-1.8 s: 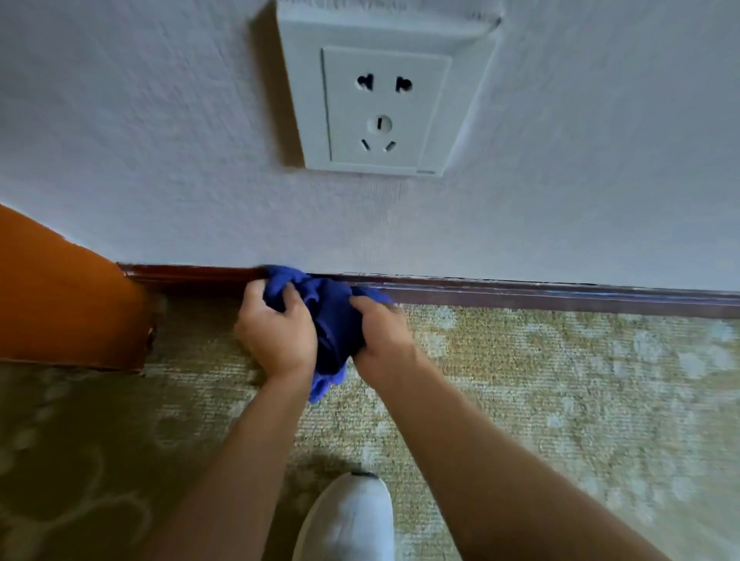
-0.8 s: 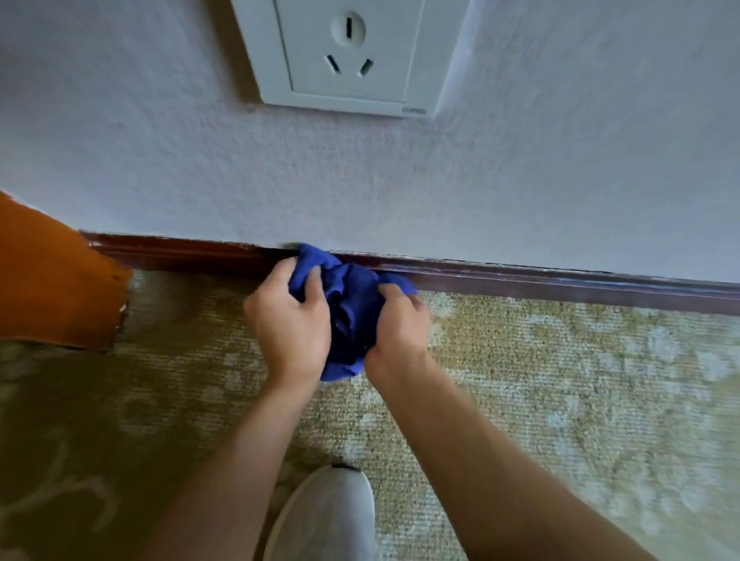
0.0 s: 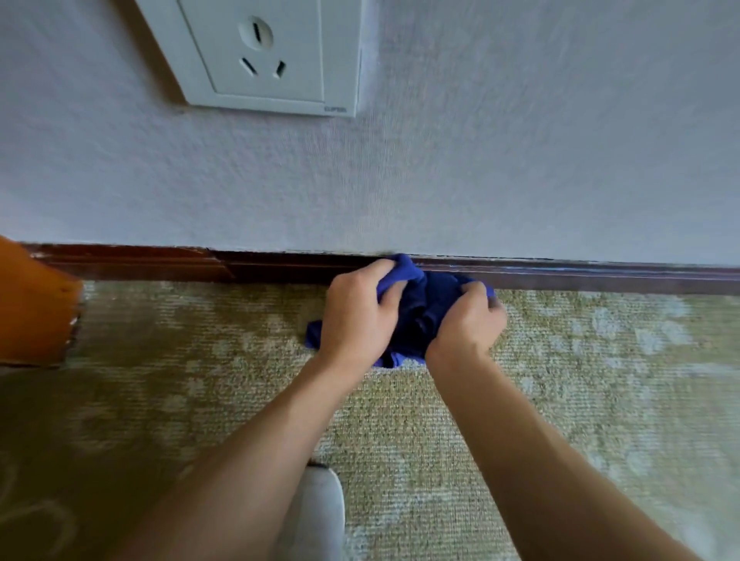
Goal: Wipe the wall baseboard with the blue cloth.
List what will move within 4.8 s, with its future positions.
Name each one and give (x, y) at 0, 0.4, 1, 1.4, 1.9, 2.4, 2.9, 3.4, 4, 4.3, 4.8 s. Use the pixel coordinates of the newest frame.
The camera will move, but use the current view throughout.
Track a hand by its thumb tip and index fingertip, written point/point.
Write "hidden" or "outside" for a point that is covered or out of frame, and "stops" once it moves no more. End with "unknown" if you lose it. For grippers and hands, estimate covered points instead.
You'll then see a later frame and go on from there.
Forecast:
blue cloth: (419, 308) (329, 309) (247, 296) (313, 309) (402, 341) (402, 341) (487, 318) (470, 313) (491, 312) (451, 300) (483, 305)
left hand: (402, 274)/(402, 277) (286, 282)/(288, 278) (166, 265)/(144, 261) (258, 284)/(248, 281) (375, 297)/(400, 304) (382, 305)/(388, 312) (449, 276)/(448, 289) (421, 277)/(412, 283) (455, 276)/(459, 283) (408, 256)/(399, 260) (444, 269)/(447, 268)
right hand: (460, 290)/(457, 289) (360, 270)/(355, 275) (272, 276)/(273, 274) (355, 286)/(353, 282) (442, 273)/(437, 274) (423, 310)/(428, 296) (529, 299)/(513, 288) (514, 294)/(499, 290) (536, 288)/(527, 291) (487, 275)/(473, 280) (518, 281)/(518, 276)

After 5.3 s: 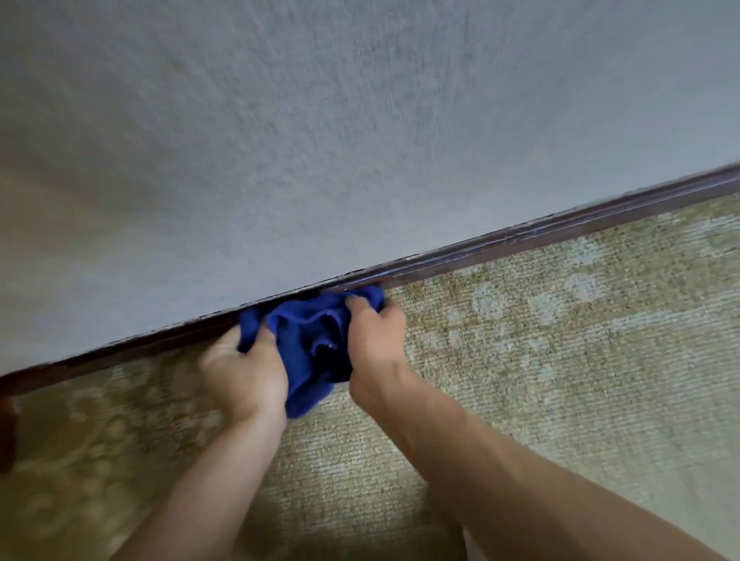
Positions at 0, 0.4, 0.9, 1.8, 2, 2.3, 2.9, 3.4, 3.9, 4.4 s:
blue cloth: (313, 341) (308, 345) (340, 337) (464, 301) (395, 319) (450, 310) (432, 302) (418, 306) (455, 297) (436, 316)
left hand: (266, 313)/(273, 326) (246, 308)/(254, 317) (272, 312)/(284, 336) (403, 268)/(408, 285) (335, 314)/(331, 311) (387, 293)/(388, 291) (356, 279)/(360, 289) (345, 286)/(347, 288) (383, 274)/(387, 278) (361, 296)/(365, 292)
right hand: (351, 298)/(354, 298) (350, 305)/(347, 296) (375, 300)/(374, 292) (519, 245)/(520, 239) (421, 284)/(416, 272) (498, 270)/(495, 261) (473, 272)/(467, 272) (451, 259)/(456, 259) (494, 246)/(490, 243) (468, 271)/(469, 267)

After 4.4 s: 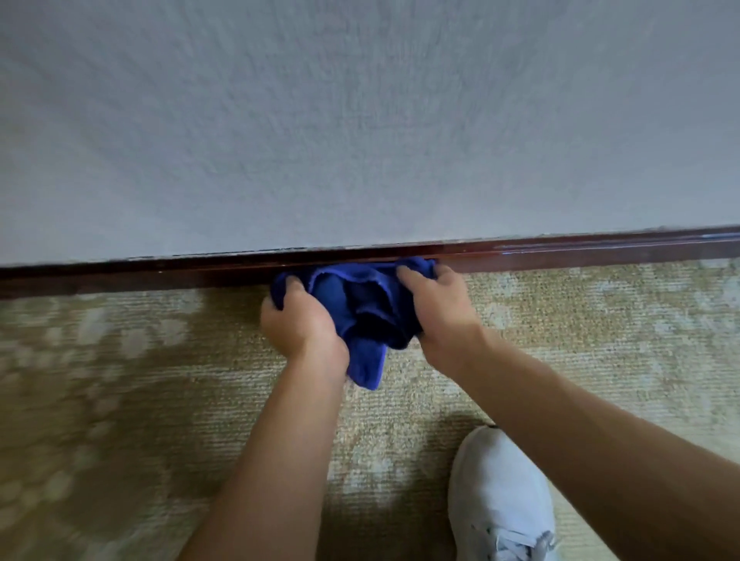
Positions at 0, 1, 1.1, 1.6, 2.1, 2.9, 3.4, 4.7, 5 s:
blue cloth: (362, 308) (434, 295) (422, 293) (454, 295) (522, 308) (561, 293) (563, 290) (616, 301) (578, 282)
left hand: (296, 274)/(301, 271) (379, 267)/(375, 266) (354, 262)/(357, 265) (404, 278)/(394, 283) (500, 258)/(486, 273) (511, 269)/(505, 265) (513, 264)/(499, 262) (584, 272)/(597, 279) (524, 261)/(529, 255)
right hand: (399, 272)/(401, 269) (471, 265)/(467, 265) (456, 267)/(452, 266) (487, 264)/(488, 264) (568, 276)/(559, 261) (593, 274)/(604, 269) (595, 282)/(593, 273) (652, 282)/(649, 282) (617, 253)/(605, 254)

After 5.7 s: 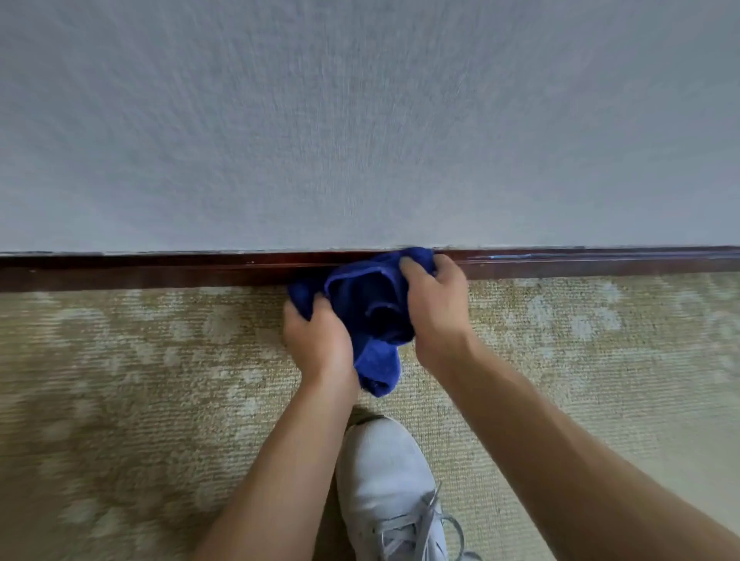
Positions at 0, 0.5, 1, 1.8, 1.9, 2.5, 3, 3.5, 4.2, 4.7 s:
blue cloth: (368, 308) (285, 298) (373, 297) (467, 325) (501, 325) (528, 317) (543, 297) (536, 302) (550, 287) (525, 284)
left hand: (321, 294)/(322, 283) (215, 277)/(211, 274) (321, 280)/(327, 283) (437, 281)/(413, 274) (467, 285)/(454, 283) (484, 285)/(471, 280) (492, 277)/(496, 275) (483, 273)/(466, 273) (518, 264)/(513, 268) (483, 272)/(476, 268)
right hand: (405, 259)/(402, 265) (328, 262)/(325, 266) (417, 281)/(415, 275) (478, 308)/(463, 323) (512, 310)/(499, 306) (560, 309)/(555, 292) (575, 281)/(575, 271) (559, 293)/(558, 281) (578, 276)/(572, 267) (570, 261)/(560, 262)

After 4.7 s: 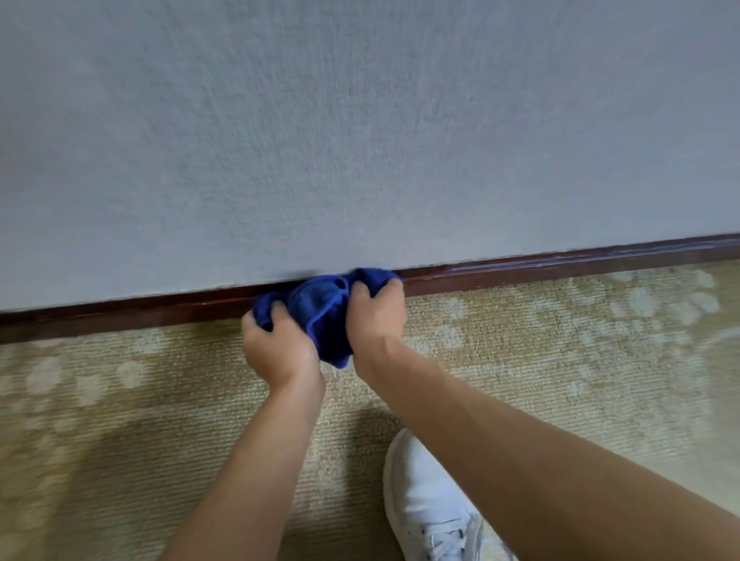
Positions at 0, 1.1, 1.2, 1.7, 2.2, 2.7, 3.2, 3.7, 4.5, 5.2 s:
blue cloth: (326, 310) (219, 332) (217, 333) (244, 327) (377, 336) (448, 334) (460, 324) (499, 286) (498, 289) (521, 286)
left hand: (278, 302)/(278, 298) (185, 345)/(185, 337) (180, 343)/(175, 337) (205, 309)/(200, 308) (331, 324)/(328, 311) (429, 331)/(426, 329) (418, 316)/(412, 310) (456, 270)/(443, 281) (458, 286)/(449, 287) (475, 279)/(470, 289)
right hand: (362, 284)/(368, 284) (258, 299)/(271, 300) (254, 303)/(266, 304) (280, 300)/(287, 296) (395, 310)/(398, 288) (488, 312)/(485, 298) (504, 305)/(490, 295) (528, 281)/(520, 282) (536, 275)/(536, 269) (568, 264)/(564, 259)

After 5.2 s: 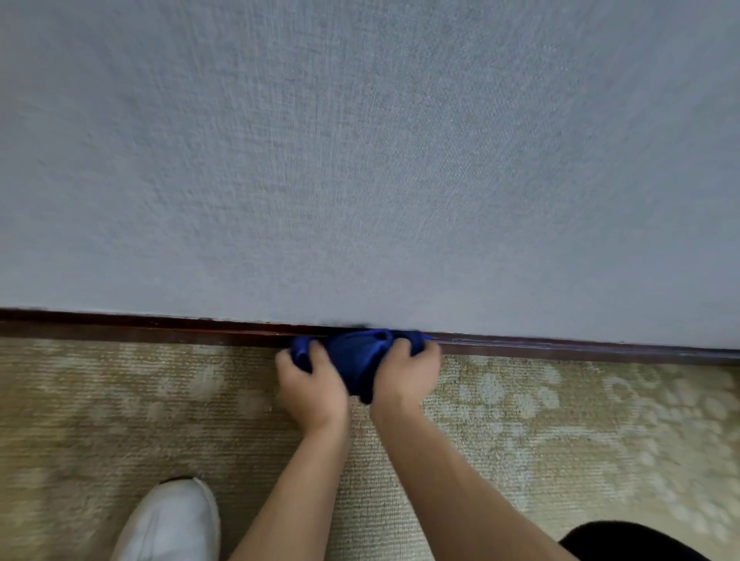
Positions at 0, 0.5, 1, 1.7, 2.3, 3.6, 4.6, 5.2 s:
blue cloth: (357, 357) (360, 359) (319, 342) (409, 363) (456, 373) (500, 355) (493, 355) (594, 383)
left hand: (310, 344)/(309, 352) (308, 346)/(301, 354) (263, 319)/(246, 325) (373, 350)/(355, 343) (432, 373)/(414, 357) (463, 351)/(447, 351) (466, 349)/(464, 349) (572, 375)/(550, 364)
right hand: (405, 344)/(408, 338) (398, 341)/(397, 342) (353, 343)/(352, 344) (446, 351)/(445, 341) (492, 366)/(486, 349) (542, 349)/(542, 342) (527, 347)/(527, 345) (625, 368)/(620, 359)

